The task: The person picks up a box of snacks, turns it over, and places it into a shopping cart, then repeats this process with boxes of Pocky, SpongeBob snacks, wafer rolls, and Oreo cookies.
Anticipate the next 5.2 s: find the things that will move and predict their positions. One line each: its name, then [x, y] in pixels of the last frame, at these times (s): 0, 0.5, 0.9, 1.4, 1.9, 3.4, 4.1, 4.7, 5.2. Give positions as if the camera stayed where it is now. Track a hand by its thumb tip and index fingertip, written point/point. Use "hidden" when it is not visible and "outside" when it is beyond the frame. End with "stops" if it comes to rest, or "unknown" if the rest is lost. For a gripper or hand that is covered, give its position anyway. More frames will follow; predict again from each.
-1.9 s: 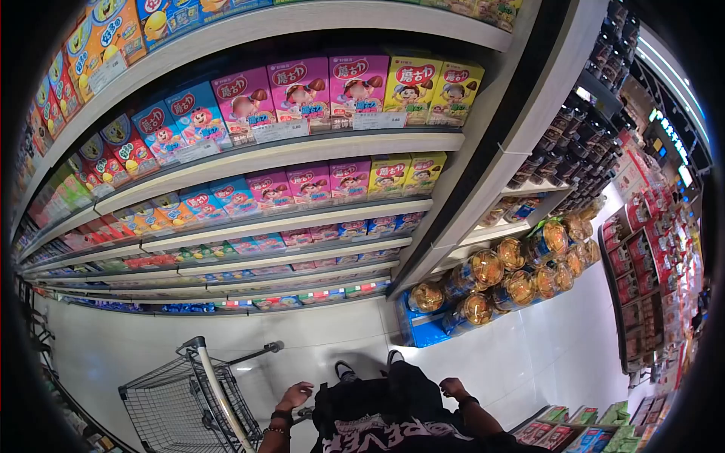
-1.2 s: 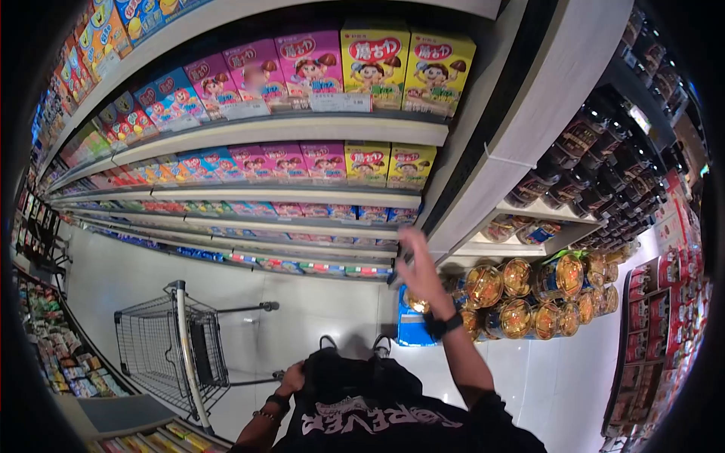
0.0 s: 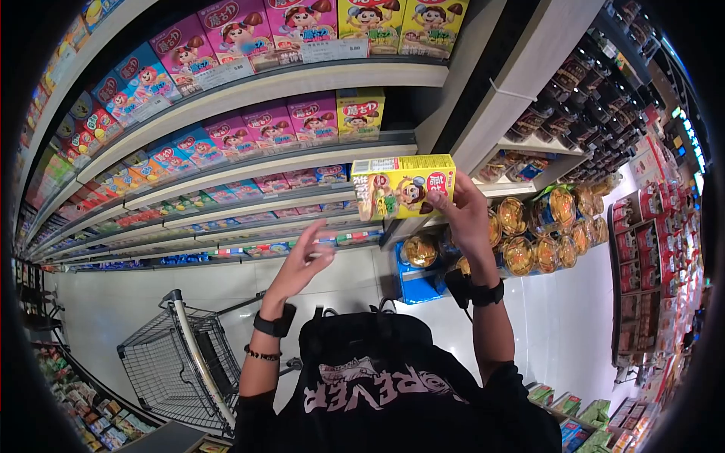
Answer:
yellow chocolate mushroom snack box: [403, 187] [387, 251] [385, 252] [351, 260] [337, 273] [305, 324] [153, 371] [219, 338] [207, 343]
metal shopping cart: [176, 365] [176, 365] [176, 365] [176, 365] [176, 365] [176, 365] [183, 387] stops
left hand: [333, 257]/[324, 222] [372, 270]/[373, 244] [380, 280]/[371, 250] [356, 307]/[340, 258] [325, 319]/[314, 267] [240, 399]/[218, 395] [242, 432]/[241, 436] [258, 433]/[256, 435] [255, 433]/[252, 435]
right hand: [432, 190]/[435, 170] [406, 233]/[405, 204] [402, 252]/[400, 224] [370, 257]/[365, 236] [321, 298]/[335, 253] [320, 338]/[304, 315] [153, 380]/[144, 365] [219, 343]/[215, 331] [207, 345]/[202, 340]

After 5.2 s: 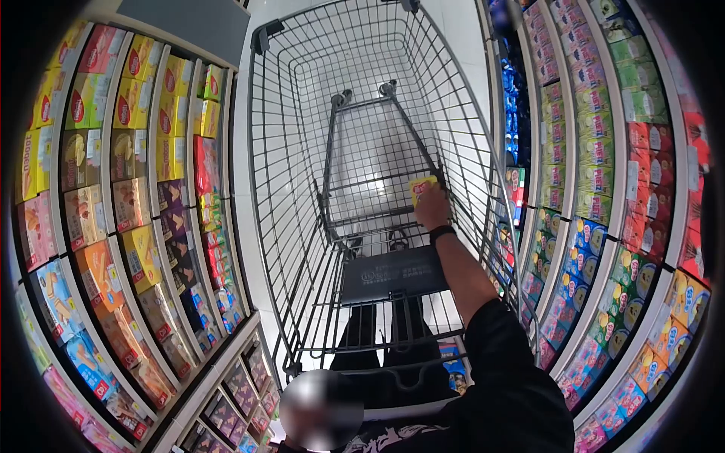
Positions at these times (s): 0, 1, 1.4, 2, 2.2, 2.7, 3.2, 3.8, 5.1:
yellow chocolate mushroom snack box: [423, 189] [465, 18] stops
metal shopping cart: [368, 187] [383, 197] [395, 175] [420, 129] [420, 89] [411, 32] [420, 7] outside outside
left hand: [333, 413]/[327, 408] [341, 419]/[334, 410] [335, 398]/[326, 394] [383, 363]/[364, 347] [372, 311]/[357, 295] [358, 197]/[347, 176] [499, 140]/[477, 116] [523, 34]/[492, 15] [517, 42]/[491, 30]
right hand: [423, 198]/[431, 188] [426, 437]/[430, 430] [381, 419]/[376, 418] [411, 412]/[409, 407] [415, 404]/[412, 399] [426, 372]/[423, 368] [463, 323]/[455, 322] [587, 263]/[585, 258] unknown

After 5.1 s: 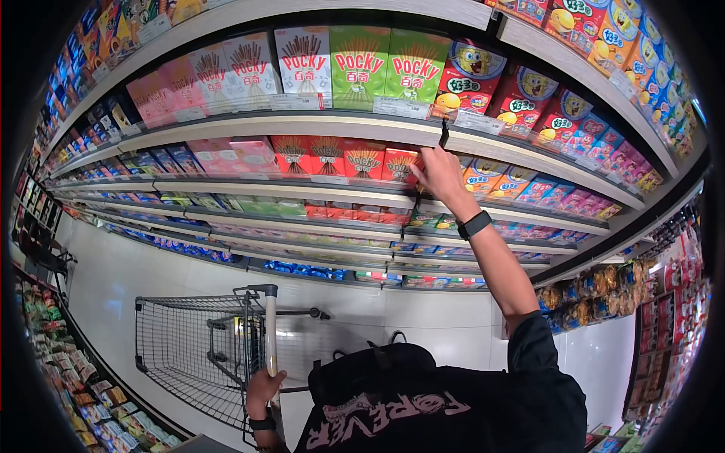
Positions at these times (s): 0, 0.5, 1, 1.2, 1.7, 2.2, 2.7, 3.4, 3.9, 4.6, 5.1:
red Pocky box: [401, 166] [398, 164] [402, 172] [410, 182] [404, 280] [414, 293] [445, 287] [375, 311] [217, 383] [244, 348] [245, 342]
left hand: [284, 373]/[278, 379] [295, 372]/[284, 375] [296, 373]/[286, 374] [291, 371]/[279, 368] [364, 320]/[353, 279] [385, 293]/[389, 283] [418, 296]/[413, 283] [374, 340]/[362, 325] [217, 388]/[224, 389] [259, 352]/[258, 353] [264, 346]/[265, 349]
right hand: [414, 165]/[423, 154] [413, 168]/[414, 150] [419, 181]/[417, 162] [434, 192]/[434, 174] [434, 290]/[449, 264] [434, 319]/[452, 273] [444, 313]/[450, 269] [430, 319]/[415, 302] [434, 333]/[436, 334] [438, 367]/[440, 370] [444, 365]/[444, 367]

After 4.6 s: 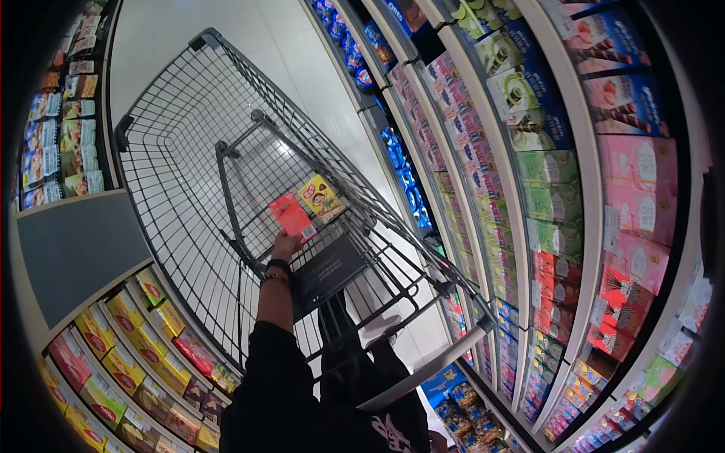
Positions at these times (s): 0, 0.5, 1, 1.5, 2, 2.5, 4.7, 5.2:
metal shopping cart: [261, 210] [261, 210] [261, 210] [261, 210] [309, 274] [301, 328] [353, 398] [353, 398]
left hand: [301, 233]/[298, 230] [311, 229]/[305, 228] [308, 249]/[308, 253] [339, 334]/[340, 318] [388, 398]/[385, 382] [379, 420]/[381, 413] unknown
right hand: [434, 421]/[429, 420] [441, 427]/[436, 424] [428, 409]/[425, 404] [416, 407]/[413, 401] [398, 424]/[392, 423] [374, 441]/[370, 437] unknown

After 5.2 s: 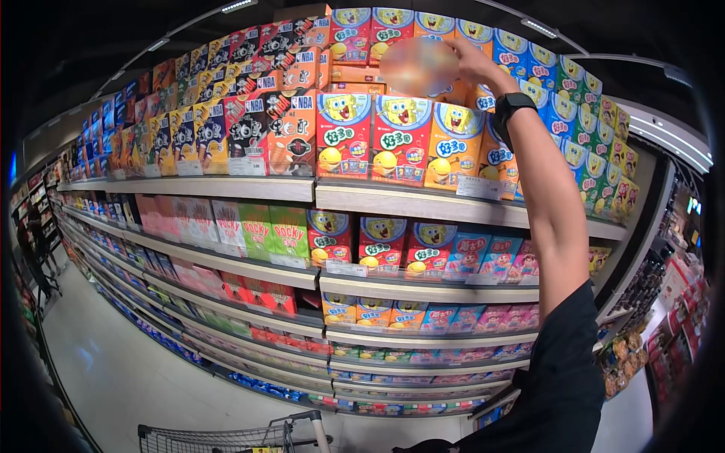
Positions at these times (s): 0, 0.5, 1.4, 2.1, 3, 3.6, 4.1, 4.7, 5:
orange SpongeBob snack box: hidden hidden [531, 425] [511, 452] outside [530, 434] [521, 428] [463, 445] [434, 446]

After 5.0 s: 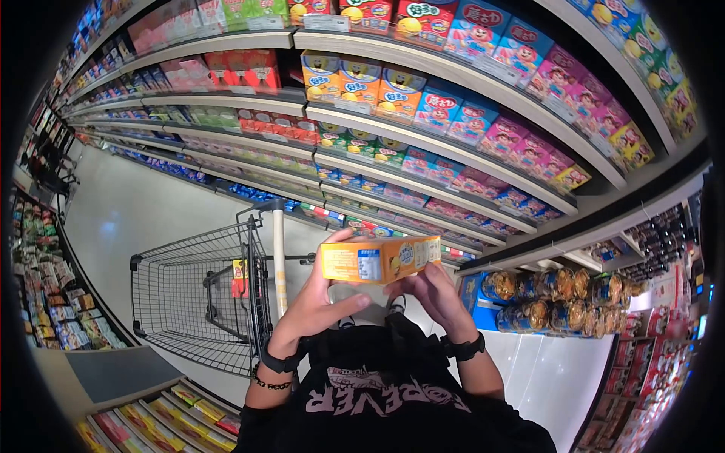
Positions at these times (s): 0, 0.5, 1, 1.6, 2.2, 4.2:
orange SpongeBob snack box: [379, 259] [424, 182] [322, 206] [225, 305] [240, 266] [221, 271]
metal shopping cart: [206, 292] [206, 292] [206, 292] [206, 292] [206, 292] [192, 295]
left hand: [366, 295]/[347, 232] [418, 213]/[396, 183] [346, 233]/[328, 222] [228, 301]/[232, 307] [249, 270]/[250, 271] [242, 324]/[238, 318]
right hand: [425, 265]/[403, 252] [444, 202]/[408, 219] [403, 223]/[384, 227] [422, 273]/[421, 269] [445, 314]/[447, 315] [430, 309]/[428, 309]

